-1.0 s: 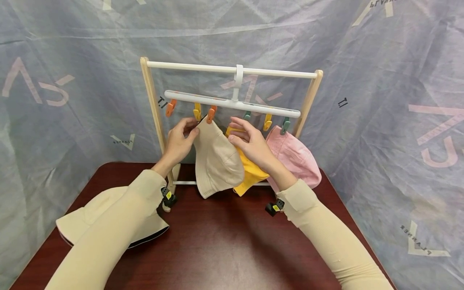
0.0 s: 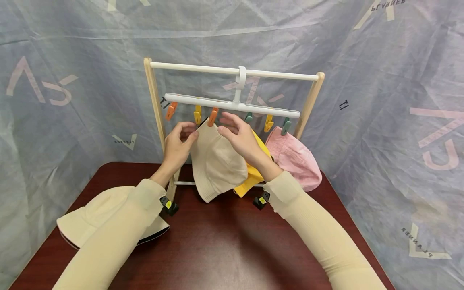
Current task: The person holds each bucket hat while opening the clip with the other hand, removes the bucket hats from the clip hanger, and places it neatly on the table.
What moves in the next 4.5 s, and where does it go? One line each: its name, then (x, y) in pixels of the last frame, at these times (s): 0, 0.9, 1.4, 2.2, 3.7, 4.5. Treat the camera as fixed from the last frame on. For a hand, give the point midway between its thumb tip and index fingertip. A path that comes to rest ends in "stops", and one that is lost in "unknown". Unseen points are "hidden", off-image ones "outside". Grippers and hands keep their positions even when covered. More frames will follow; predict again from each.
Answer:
beige bucket hat: (218, 162) (217, 163) (219, 164) (219, 166) (216, 170) (215, 171)
left hand: (197, 128) (198, 130) (201, 133) (201, 135) (201, 137) (199, 140)
right hand: (221, 120) (215, 110) stops

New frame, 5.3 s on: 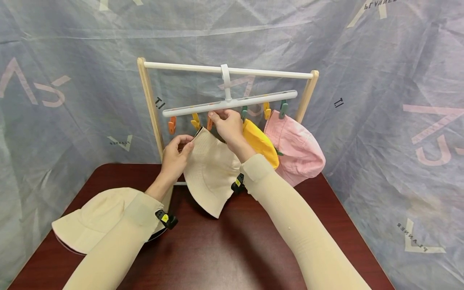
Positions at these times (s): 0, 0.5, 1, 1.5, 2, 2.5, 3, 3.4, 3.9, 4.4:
left hand: (193, 140) (191, 142) (187, 144) (185, 145) stops

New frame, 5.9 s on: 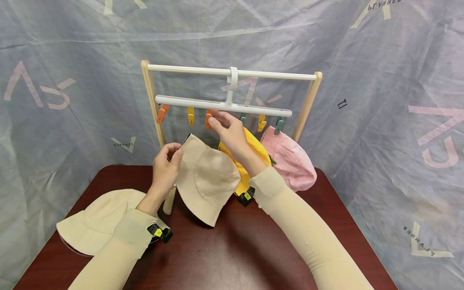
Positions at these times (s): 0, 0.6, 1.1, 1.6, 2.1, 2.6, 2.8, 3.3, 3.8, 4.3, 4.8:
beige bucket hat: (206, 179) (206, 178) (205, 176) (204, 176) (203, 176) (203, 176) (202, 176) (201, 177) (199, 180) (196, 184) (192, 190)
left hand: (182, 148) (180, 148) (177, 148) (172, 150) (172, 150) (171, 152) (171, 152) (167, 153) (163, 159) (157, 165) (150, 172)
right hand: (210, 115) (227, 130) (248, 151) (250, 168) (242, 182) (235, 189) (234, 191) (234, 190) (235, 189) (234, 190) (229, 192)

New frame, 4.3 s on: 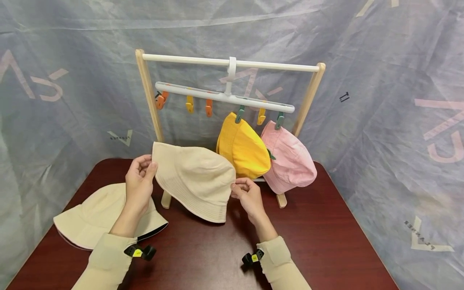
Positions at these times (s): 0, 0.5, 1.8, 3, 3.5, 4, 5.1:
beige bucket hat: (194, 179) (190, 184) (185, 190) (185, 196) (188, 200) (190, 203) (189, 206)
left hand: (154, 159) (146, 166) (137, 185) (137, 198) (141, 204) (145, 207) (143, 210)
right hand: (233, 184) (228, 186) (221, 178) (217, 177) (215, 177) (215, 178) (212, 182)

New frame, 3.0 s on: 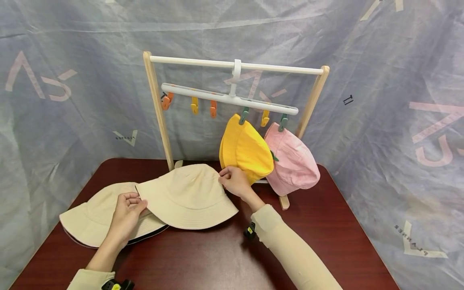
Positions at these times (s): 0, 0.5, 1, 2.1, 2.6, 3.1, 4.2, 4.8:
beige bucket hat: (188, 196) (191, 200) (193, 203) stops
left hand: (141, 197) (145, 203) (149, 206) (147, 210) (149, 209) (150, 210) (148, 196) (155, 183)
right hand: (220, 178) (218, 178) (218, 179) (215, 183) (214, 187) (214, 188) (223, 175) (239, 157)

